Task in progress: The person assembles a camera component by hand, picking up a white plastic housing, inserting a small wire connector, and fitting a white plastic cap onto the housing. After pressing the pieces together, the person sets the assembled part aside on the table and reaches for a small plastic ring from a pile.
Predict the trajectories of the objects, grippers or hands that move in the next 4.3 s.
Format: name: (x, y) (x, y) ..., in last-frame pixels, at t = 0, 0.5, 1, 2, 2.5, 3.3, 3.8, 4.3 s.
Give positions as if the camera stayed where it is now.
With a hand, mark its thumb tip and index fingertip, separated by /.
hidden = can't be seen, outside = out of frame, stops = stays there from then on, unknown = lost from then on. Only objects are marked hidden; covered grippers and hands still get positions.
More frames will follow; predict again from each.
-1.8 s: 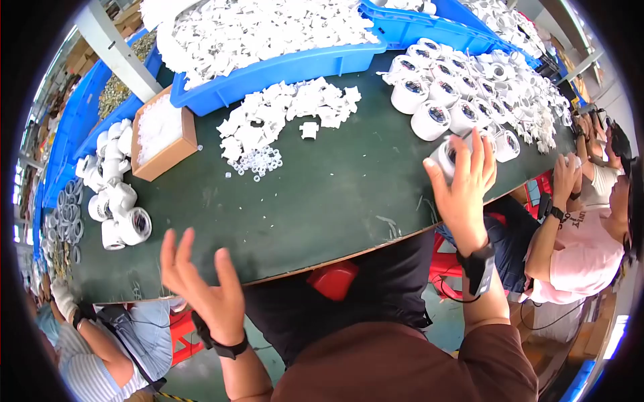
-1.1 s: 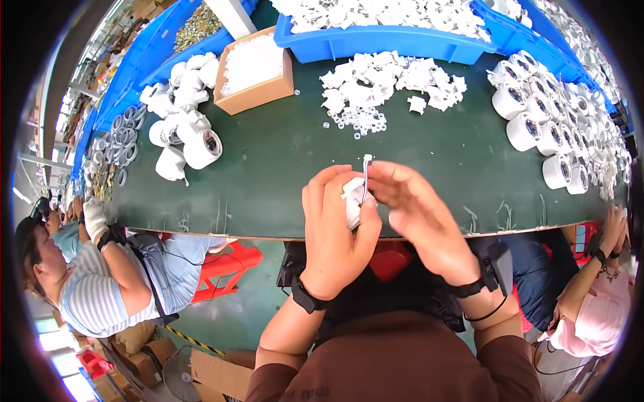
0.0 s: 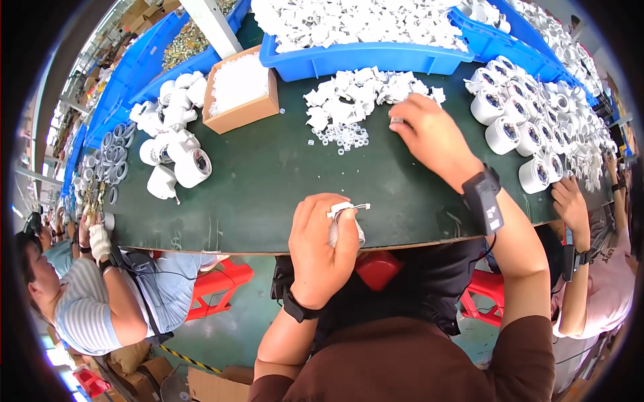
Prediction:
white camera housing with wire: (345, 225) (347, 224) (334, 225) (325, 218) (327, 225) (333, 228) (343, 229) (342, 230)
small white plastic cap: (396, 122) (384, 142) (385, 165) (338, 217) (336, 219) (343, 214) (355, 216) (348, 221)
small clear plastic ring: hidden hidden hidden hidden hidden (360, 146) (374, 180) (354, 217)
left hand: (349, 215)/(348, 208) (348, 211)/(348, 208) (338, 213)/(337, 206) (331, 226)/(333, 201) (333, 227)/(332, 209) (344, 222)/(340, 209) (353, 225)/(349, 212) (353, 224)/(342, 210)
right hand: (397, 126)/(396, 115) (394, 156)/(391, 139) (392, 170)/(387, 160) (343, 232)/(340, 201) (344, 239)/(341, 212) (367, 147)/(367, 139) (381, 180)/(371, 165) (361, 216)/(351, 211)

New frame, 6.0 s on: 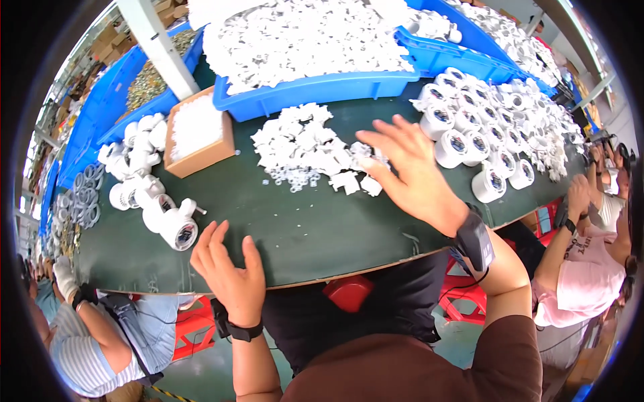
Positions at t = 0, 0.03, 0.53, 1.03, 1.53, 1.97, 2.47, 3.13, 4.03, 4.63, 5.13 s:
white camera housing with wire: (452, 149) (452, 149) (431, 191) (299, 256) (290, 264) (295, 270) (294, 274) (282, 276) (279, 267) (281, 267) (283, 271)
small white plastic cap: (344, 182) (344, 182) (344, 182) (344, 182) (344, 182) (344, 182) (337, 184) (322, 238) (290, 255) (295, 250) (300, 253)
small clear plastic ring: hidden hidden hidden hidden hidden hidden hidden hidden hidden (306, 189) (321, 200)
left hand: (249, 241)/(228, 223) (246, 242)/(226, 224) (258, 256)/(245, 239) (313, 258)/(299, 231) (299, 256)/(295, 245) (302, 259)/(300, 252) (300, 258)/(301, 254) (289, 263)/(294, 253) (298, 267)/(293, 242) (298, 258)/(293, 234) (305, 261)/(296, 245)
right hand: (373, 164)/(369, 133) (384, 161)/(386, 128) (421, 206)/(432, 170) (329, 282)/(315, 230) (315, 252)/(307, 245) (324, 250)/(320, 246) (351, 192)/(347, 185) (326, 251)/(315, 227) (304, 269)/(296, 246) (314, 189)/(312, 185) (328, 210)/(322, 203)

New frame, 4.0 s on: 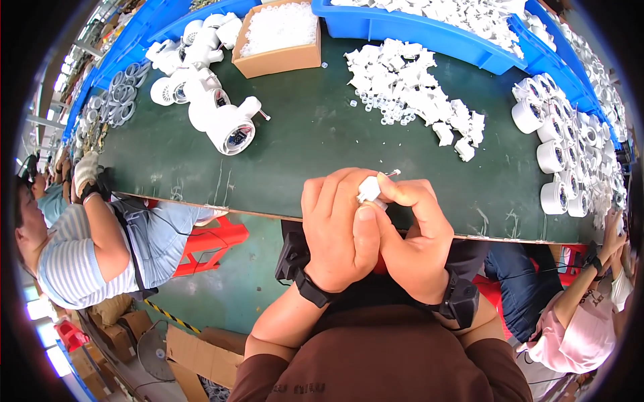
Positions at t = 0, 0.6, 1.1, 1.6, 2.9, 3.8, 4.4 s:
white camera housing with wire: (366, 198) (366, 198) (365, 205) (371, 204) (206, 109) (190, 97) (190, 97)
white camera housing with wire: (554, 197) (554, 197) (554, 197) (554, 197) (557, 197) (365, 193) (364, 214)
small clear plastic ring: hidden (396, 125) (411, 142) (386, 190) hidden hidden hidden
left hand: (376, 206)/(375, 176) (371, 196)/(377, 167) (376, 202)/(376, 180) (377, 201)/(374, 181) (214, 96)/(202, 81) (357, 191)/(355, 166) (351, 201)/(355, 188)
right hand: (373, 211)/(379, 181) (404, 129)/(404, 123) (416, 155)/(413, 146) (393, 192)/(387, 185) (536, 196)/(561, 184) (366, 219)/(382, 156) (369, 201)/(366, 196)

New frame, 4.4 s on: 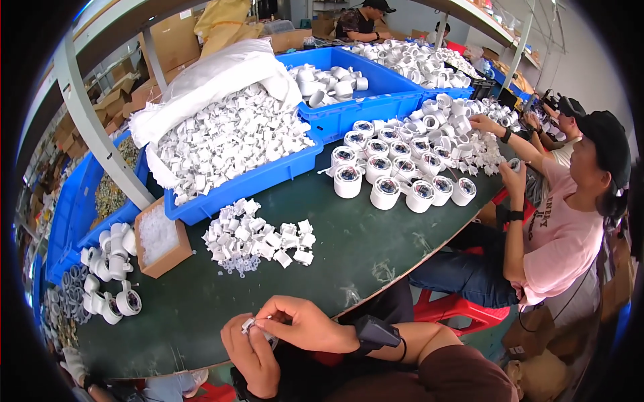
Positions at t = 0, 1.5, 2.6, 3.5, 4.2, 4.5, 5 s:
white camera housing with wire: (261, 335) (240, 333) (232, 331) (232, 330) (236, 332) stops
small white plastic cap: (303, 257) (287, 310) (263, 321) (263, 319) (267, 319) stops
left hand: (252, 331)/(251, 321) (261, 318)/(256, 310) (260, 329)/(257, 311) stops
right hand: (261, 325)/(259, 323) (299, 313)/(278, 297) (276, 330)/(257, 309) (274, 331)/(260, 309) (277, 332)/(263, 311) stops

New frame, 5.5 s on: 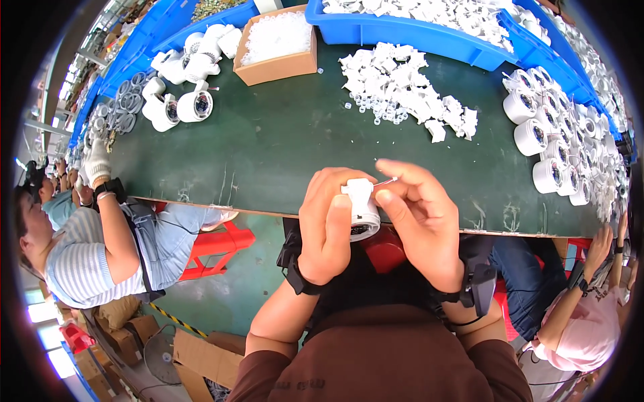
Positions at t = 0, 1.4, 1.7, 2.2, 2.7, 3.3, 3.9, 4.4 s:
white camera housing with wire: (360, 213) (365, 202) (366, 203) (357, 204) (268, 155) (204, 94) stops
white camera housing with wire: (530, 137) (530, 137) (530, 137) (530, 137) (530, 137) (453, 183) (376, 206) (374, 208)
small white plastic cap: (358, 189) (376, 188) (373, 192) (369, 189) (295, 149) hidden hidden hidden
small clear plastic ring: hidden (397, 177) (380, 188) (376, 182) hidden hidden hidden hidden
left hand: (350, 197)/(364, 184) (372, 198)/(369, 180) (375, 197)/(370, 179) (366, 194)/(363, 179) (287, 164)/(268, 134) (384, 219)/(377, 169) (384, 208)/(384, 180) (376, 199)/(378, 188)
right hand: (377, 201)/(374, 177) (403, 179)/(394, 166) (389, 191)/(382, 184) (385, 181)/(377, 174) (452, 169)/(461, 155) (447, 208)/(459, 171) (400, 209)/(393, 192) (391, 199)/(390, 195)

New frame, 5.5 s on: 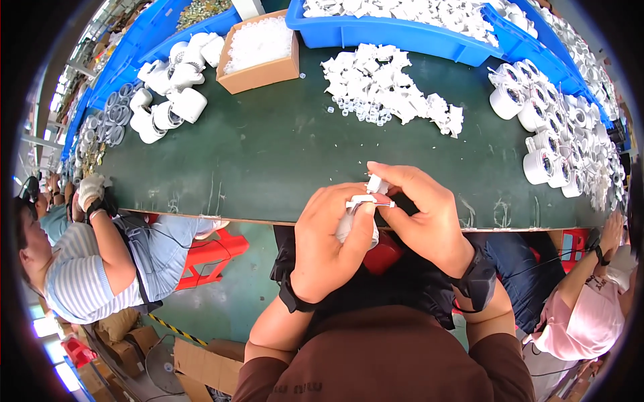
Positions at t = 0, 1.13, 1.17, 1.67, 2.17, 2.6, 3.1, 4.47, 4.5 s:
white camera housing with wire: (356, 221) (352, 202) (352, 202) (350, 200) (351, 200) (351, 200) (343, 226) (368, 208) (367, 208)
small white plastic cap: (377, 185) (363, 199) (364, 199) (360, 199) (361, 198) (357, 196) (335, 191) (376, 195) (376, 196)
small clear plastic ring: hidden hidden hidden hidden hidden hidden hidden (394, 147) (393, 162)
left hand: (369, 210)/(371, 199) (357, 210)/(357, 184) (358, 210)/(357, 184) (357, 206)/(355, 184) (357, 206)/(355, 184) (355, 206)/(356, 183) (332, 198)/(348, 183) (374, 204)/(370, 189) (374, 204)/(371, 190)
right hand: (383, 199)/(373, 166) (365, 219)/(364, 187) (365, 219)/(364, 187) (362, 218)/(362, 187) (362, 216)/(361, 184) (358, 215)/(362, 188) (363, 200)/(358, 190) (398, 154)/(395, 148) (400, 166)/(395, 158)

